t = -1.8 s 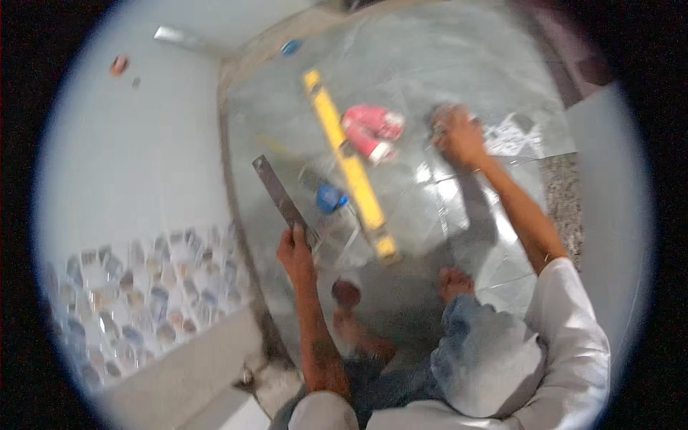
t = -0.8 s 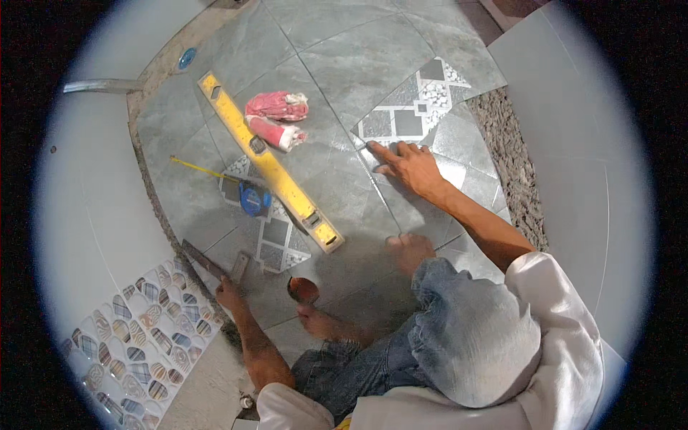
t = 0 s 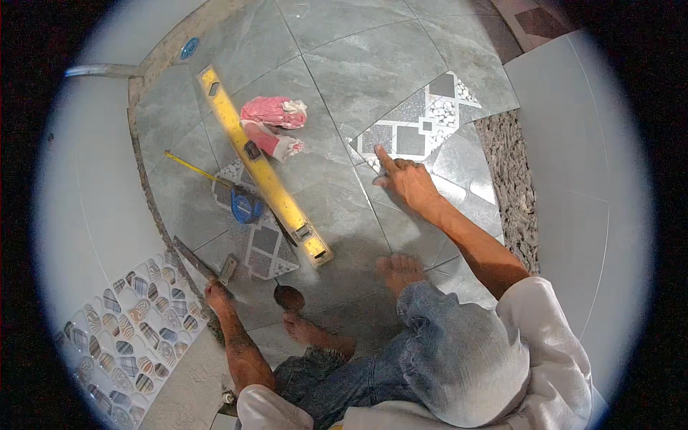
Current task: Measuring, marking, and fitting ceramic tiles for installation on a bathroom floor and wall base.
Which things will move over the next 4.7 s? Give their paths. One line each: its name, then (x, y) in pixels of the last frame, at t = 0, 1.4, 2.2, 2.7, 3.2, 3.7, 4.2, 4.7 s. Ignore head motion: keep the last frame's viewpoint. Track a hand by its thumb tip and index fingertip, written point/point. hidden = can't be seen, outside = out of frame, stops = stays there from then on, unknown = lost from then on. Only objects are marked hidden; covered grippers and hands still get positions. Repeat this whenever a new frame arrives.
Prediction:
blue tape measure with yellow blade: (246, 205) (239, 203) (447, 271) (471, 238) (463, 242) stops
yellow pencil: hidden (305, 217) (377, 191) (357, 182) (337, 173) (317, 165) (347, 137) (364, 137)
left hand: (214, 275)/(217, 286) (259, 209)/(231, 200) (390, 193)/(390, 189) (388, 179)/(389, 179) (321, 160)/(322, 157) (304, 148)/(318, 152) (351, 138)/(350, 135) (373, 135)/(369, 133)
right hand: (379, 183)/(380, 147) (305, 227)/(307, 214) (450, 274)/(437, 254) (460, 247)/(461, 226) stops

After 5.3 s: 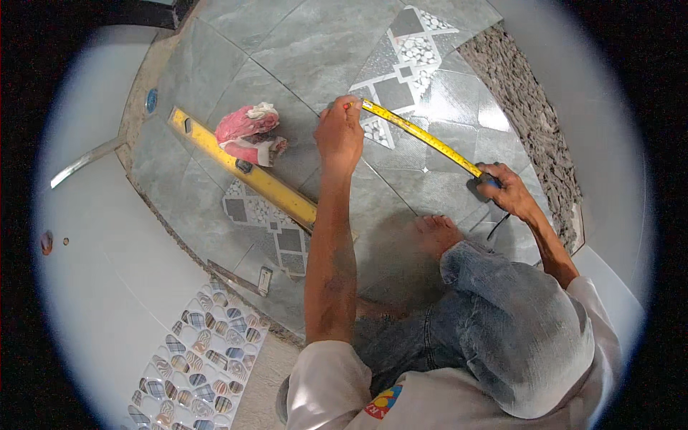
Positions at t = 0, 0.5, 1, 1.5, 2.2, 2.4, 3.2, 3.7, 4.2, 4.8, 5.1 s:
metal try square: (239, 279) (239, 279) (237, 277) (234, 276) (381, 98) (376, 102) (372, 92) (366, 93) stops
blue tape measure with yellow blade: (488, 183) (492, 199) (495, 231) stops
patterned gray tile piece: (399, 73) (399, 73) (399, 73) (370, 61) stops
yellow pencil: (350, 105) hidden hidden hidden (362, 148) (360, 150) (353, 155) (349, 159) stops
left hand: (358, 104)/(354, 103) (285, 139)/(283, 144) (259, 268)/(249, 289) (253, 290)/(254, 294) (381, 138)/(374, 141) (375, 141)/(366, 142) (376, 157)/(361, 145) (360, 149)/(359, 147) (358, 151)/(357, 146) stops
right hand: (483, 190)/(480, 169) (487, 208)/(488, 182) (449, 118)/(465, 108) (410, 61)/(422, 50) (420, 172)/(419, 139) (419, 173)/(419, 147) (395, 160)/(392, 131) (392, 162)/(389, 138) stops

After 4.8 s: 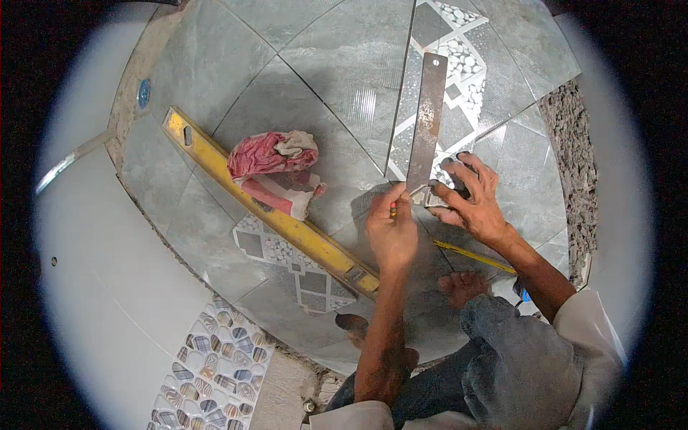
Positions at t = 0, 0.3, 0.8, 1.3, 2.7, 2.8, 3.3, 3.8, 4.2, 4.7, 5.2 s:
metal try square: (426, 131) (425, 131) (424, 131) (425, 131) (389, 201) (370, 213) (351, 237) (373, 190) (360, 214) stops
patterned gray tile piece: (434, 88) (434, 88) (434, 88) (434, 88) (434, 88) (434, 88) (452, 64) (450, 88) (447, 114) (450, 119) (450, 119)
patterned gray tile piece: (292, 267) (292, 267) (292, 267) (292, 267) (292, 267) (292, 267) (292, 267) (292, 267) (292, 267) (295, 261) (281, 257)
yellow spirit level: (267, 211) (267, 211) (267, 211) (267, 211) (267, 211) (267, 211) (267, 211) (267, 211) (267, 211) (273, 213) (284, 204)
left hand: (404, 196)/(402, 188) (403, 199)/(399, 190) (380, 213)/(382, 210) (401, 201)/(394, 193) (376, 236)/(376, 228) (362, 253)/(362, 246) (371, 257)/(364, 249) (391, 204)/(368, 189) (347, 257)/(318, 253) (361, 291)/(305, 301) (348, 289)/(299, 298)
right hand: (441, 215)/(440, 190) (440, 212)/(442, 188) (439, 211)/(438, 187) (440, 215)/(428, 181) (414, 253)/(416, 230) (414, 249)/(414, 222) (398, 68)/(453, 18) (422, 85)/(443, 24) (433, 193)/(440, 160) (312, 236)/(291, 191) (335, 230)/(325, 200)

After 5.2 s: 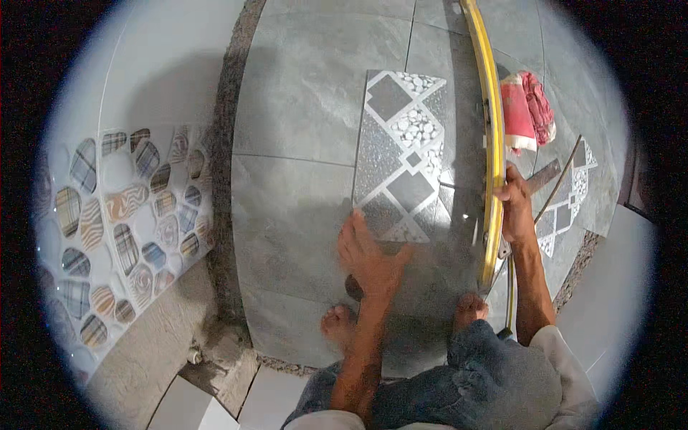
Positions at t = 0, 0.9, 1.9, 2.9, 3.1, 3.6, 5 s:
patterned gray tile piece: (402, 157) (405, 167) (405, 167) (405, 167) (405, 167) (405, 167) (408, 140)
yellow spirit level: (495, 134) (484, 157) (480, 118) stops
left hand: (411, 243)/(355, 211) (380, 255)/(354, 239) (370, 238)/(343, 222) (344, 309)/(334, 297) (320, 356)/(305, 351) (345, 319)/(333, 307) (376, 333)/(367, 324)
right hand: (499, 187)/(491, 162) (471, 156)/(493, 132) outside (444, 311)/(444, 302) (442, 311)/(445, 306) (443, 308)/(444, 302) (414, 96)/(422, 62)

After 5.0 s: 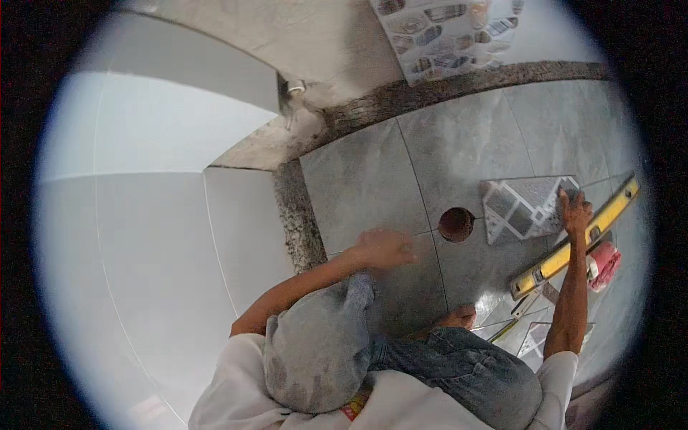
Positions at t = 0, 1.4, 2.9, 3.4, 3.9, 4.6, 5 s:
blue tape measure with yellow blade: (503, 330) (503, 330) (503, 330) (503, 330) (503, 330) (503, 330) (492, 365)
patterned gray tile piece: (531, 209) (406, 166) (408, 161) (425, 142) (427, 149) stops
left hand: (410, 257)/(404, 247) (367, 195)/(355, 178) (364, 204)/(354, 192) (380, 185)/(370, 181) (380, 188)/(372, 174) (404, 229)/(405, 202) (406, 230)/(406, 207)
right hand: (563, 197)/(581, 192) (455, 156)/(473, 154) (463, 182)/(474, 160) (544, 269)/(564, 267) (540, 305)/(546, 304) (454, 320)/(455, 314) (461, 319)/(460, 317)

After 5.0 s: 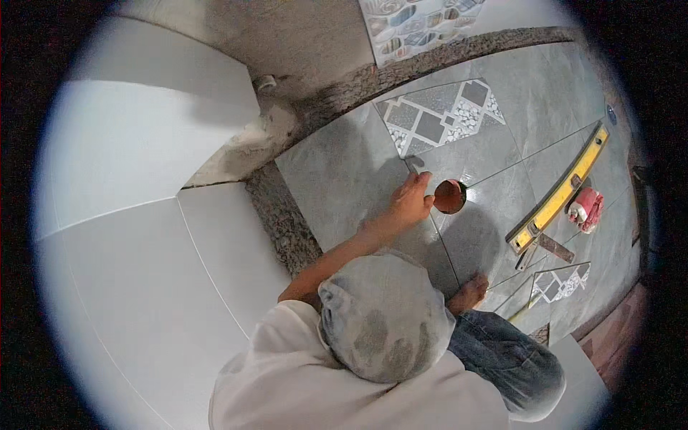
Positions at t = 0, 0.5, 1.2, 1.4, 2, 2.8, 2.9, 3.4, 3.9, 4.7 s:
blue tape measure with yellow blade: (520, 313) (528, 266) (426, 88) (416, 78) (412, 76) (411, 76) stops
yellow pencil: hidden (422, 185) (356, 160) (349, 155) hidden hidden hidden hidden hidden hidden
left hand: (429, 198)/(426, 175) (432, 192)/(432, 185) (342, 132)/(349, 133) (334, 126)/(340, 128) (314, 140)/(314, 143) stops
right hand: (487, 276)/(482, 275) (530, 277)/(525, 248) (446, 101)/(426, 89) (430, 88)/(414, 78) (426, 89)/(408, 76) (424, 85)/(411, 79) stops

